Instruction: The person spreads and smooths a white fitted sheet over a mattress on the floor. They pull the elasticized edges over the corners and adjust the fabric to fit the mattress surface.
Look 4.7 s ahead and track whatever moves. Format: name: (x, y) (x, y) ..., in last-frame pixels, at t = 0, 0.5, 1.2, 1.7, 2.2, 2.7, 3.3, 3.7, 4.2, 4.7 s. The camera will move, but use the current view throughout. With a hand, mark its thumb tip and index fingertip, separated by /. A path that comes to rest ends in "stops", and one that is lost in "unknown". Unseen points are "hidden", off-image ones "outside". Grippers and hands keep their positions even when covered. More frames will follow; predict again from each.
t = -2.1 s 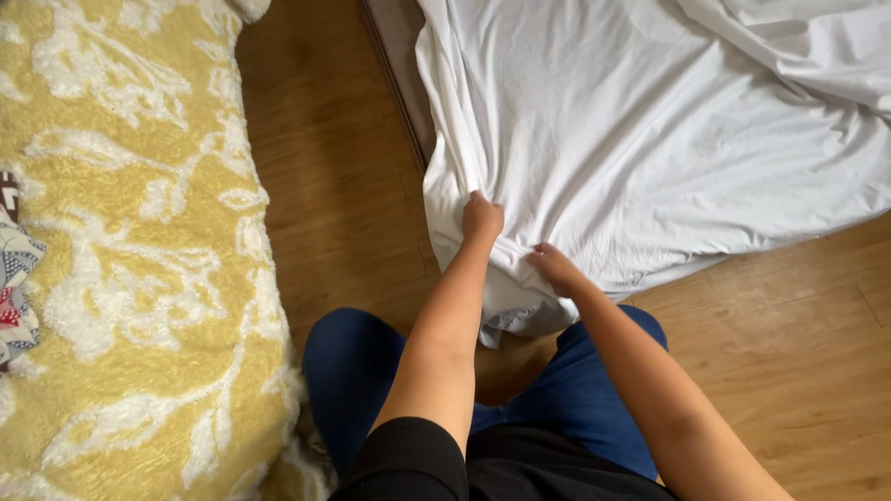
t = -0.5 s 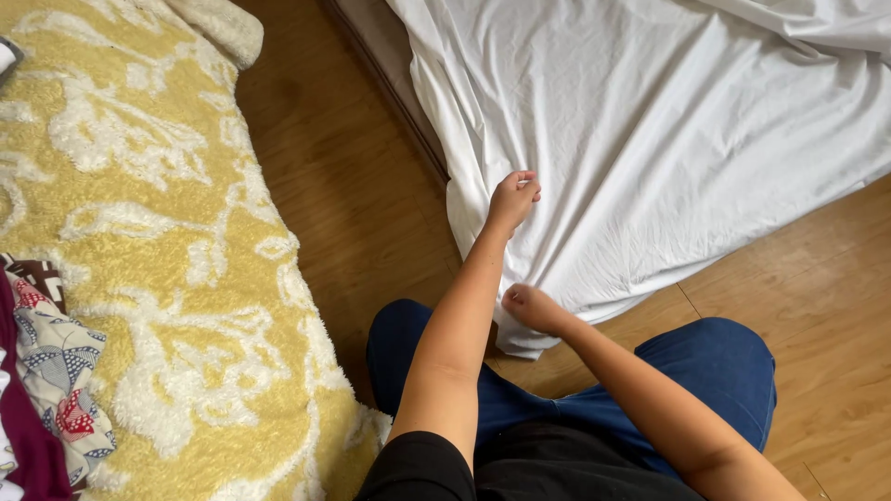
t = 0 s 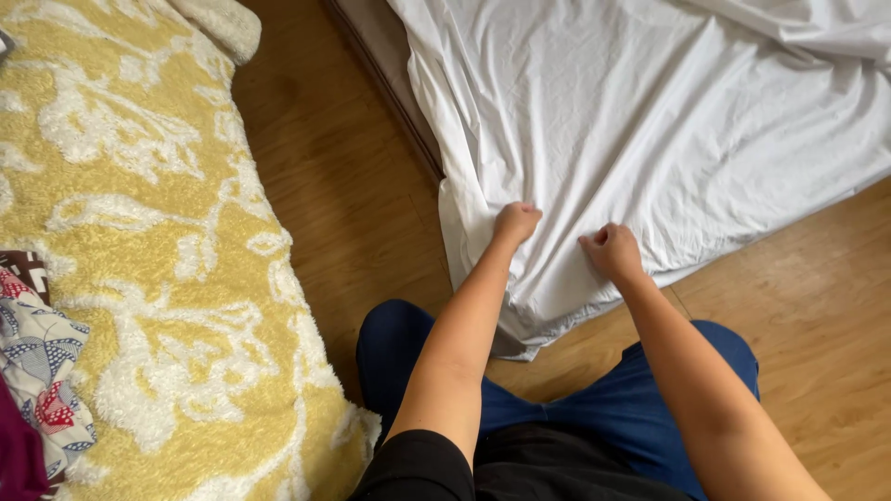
white fitted sheet: (626, 125) (637, 102) (634, 105) (621, 111) (605, 115) (595, 117) outside stops
left hand: (542, 209)/(533, 207) (556, 229)/(557, 229) (552, 251)/(550, 249) (519, 189)/(522, 191) (478, 169)/(483, 167) (473, 159)/(479, 158) (480, 135)/(486, 138) (498, 116)/(497, 102) (504, 146)/(487, 88) unknown
right hand: (579, 237)/(600, 239) (586, 233)/(596, 236) (629, 236)/(635, 239) (564, 210)/(561, 208) (491, 209)/(512, 197) (459, 233)/(457, 231) (507, 170)/(509, 169) (536, 143)/(531, 115) (593, 147)/(582, 62) (786, 91)/outside

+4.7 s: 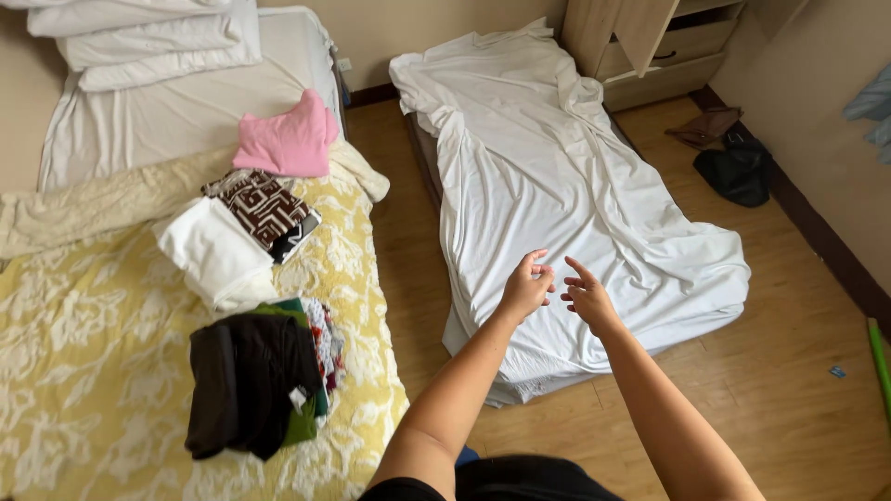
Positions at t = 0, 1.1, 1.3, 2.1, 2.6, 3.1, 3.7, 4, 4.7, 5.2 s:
left hand: (551, 274)/(546, 253) (535, 221)/(541, 206) (536, 218)/(544, 206) (565, 159)/(571, 147) (565, 144)/(577, 134) (552, 127)/(565, 117) (537, 98)/(547, 84) (540, 88)/(553, 73) (490, 48)/(503, 40) (491, 28)/(502, 18)
right hand: (573, 290)/(569, 259) (561, 256)/(571, 226) (556, 259)/(570, 233) (586, 204)/(593, 178) (573, 202)/(589, 182) (543, 186)/(568, 170) (532, 149)/(558, 130) (537, 133)/(568, 117) (491, 87)/(519, 83) (497, 68)/(524, 65)

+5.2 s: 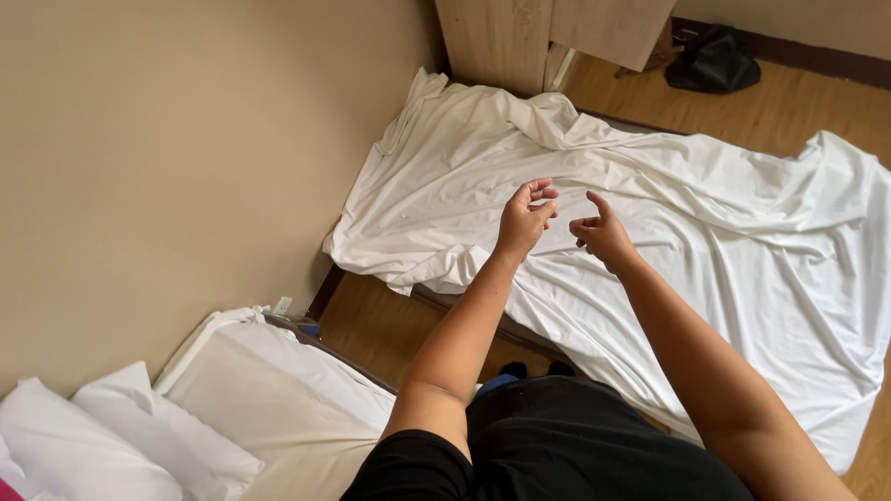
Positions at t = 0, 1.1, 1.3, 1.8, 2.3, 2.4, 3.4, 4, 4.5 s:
white fitted sheet: (613, 230) (613, 230) (613, 230) (613, 230) (613, 230) (613, 230) (613, 230) (613, 230) (437, 171)
left hand: (552, 205)/(548, 182) (452, 162)/(454, 150) (448, 163)/(452, 152) (440, 160)/(443, 151) (394, 155)/(397, 147) (384, 155)/(387, 147) (317, 150)/(319, 147) (314, 156)/(314, 155) (325, 170)/(322, 171)
right hand: (574, 229)/(590, 196) (476, 197)/(492, 174) (473, 194)/(487, 173) (458, 193)/(472, 176) (421, 181)/(431, 174) (410, 180)/(418, 175) (338, 159)/(342, 161) (331, 170)/(333, 172) (331, 183)/(334, 186)

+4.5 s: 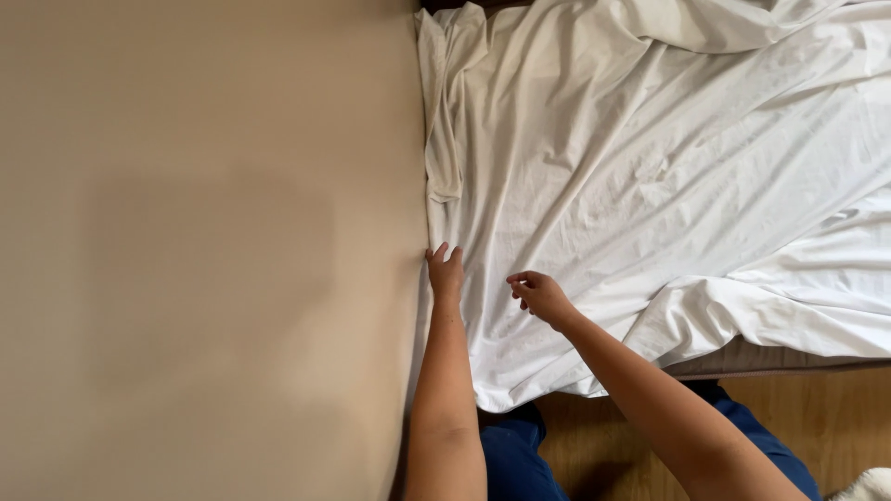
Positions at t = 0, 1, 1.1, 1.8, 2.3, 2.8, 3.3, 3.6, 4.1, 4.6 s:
white fitted sheet: (654, 188) (686, 183) (712, 175) outside outside outside outside outside outside outside
left hand: (460, 247)/(447, 244) (478, 272)/(464, 261) (479, 273)/(466, 259) (731, 290)/(690, 234) (815, 332)/(765, 276) outside outside outside (725, 368)/(715, 332) outside
right hand: (515, 285)/(512, 282) (494, 296)/(501, 273) (506, 290)/(510, 276) (640, 306)/(627, 280) (792, 329)/(765, 317) outside outside (886, 439)/outside (806, 370)/(801, 353) (882, 367)/(866, 350)

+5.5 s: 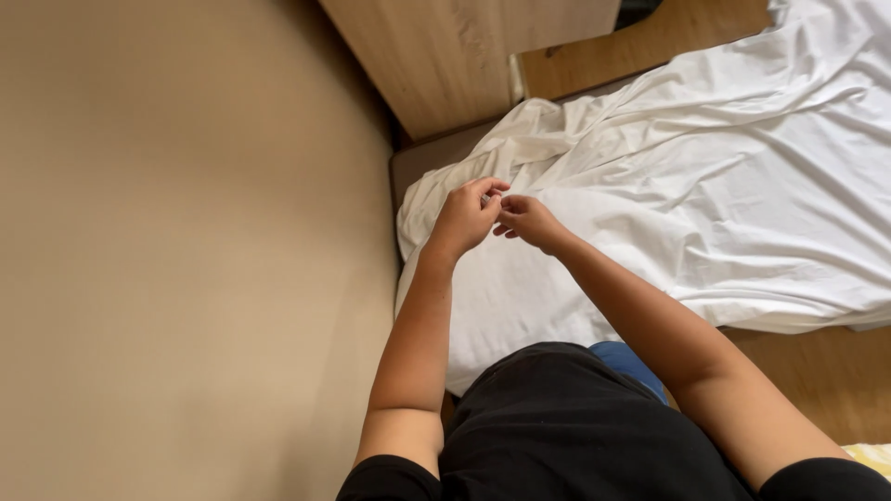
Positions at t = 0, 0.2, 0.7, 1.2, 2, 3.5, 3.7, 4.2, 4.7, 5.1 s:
left hand: (495, 202)/(508, 190) (534, 196)/(549, 184) (616, 184)/(639, 174) (685, 186)/(718, 173) outside outside outside outside outside outside
right hand: (491, 212)/(490, 211) (523, 212)/(522, 211) (587, 220)/(586, 220) (635, 223)/(631, 224) (789, 252)/(782, 250) outside outside outside outside outside

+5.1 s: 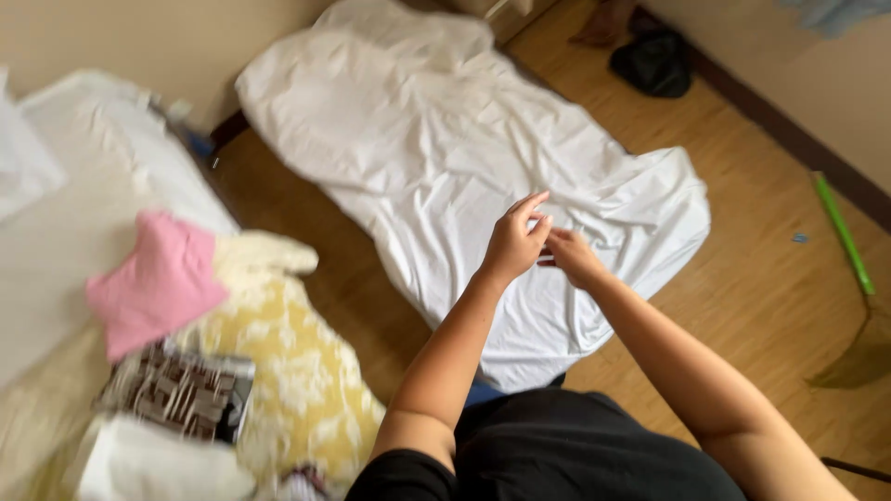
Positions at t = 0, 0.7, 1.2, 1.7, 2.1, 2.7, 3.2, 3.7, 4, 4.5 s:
left hand: (545, 221)/(546, 196) (503, 252)/(501, 230) (505, 256)/(505, 235) (581, 205)/(576, 188) (641, 214)/(634, 198) (682, 228)/(671, 212) (762, 230)/(748, 218) (843, 224)/(826, 212) (820, 232)/(804, 223) (724, 251)/(715, 245)
right hand: (533, 233)/(528, 236) (490, 248)/(484, 253) (493, 244)/(485, 252) (558, 205)/(550, 215) (603, 214)/(596, 225) (653, 244)/(650, 253) (723, 244)/(718, 251) (798, 232)/(790, 238) (800, 237)/(792, 242) (721, 254)/(716, 257)

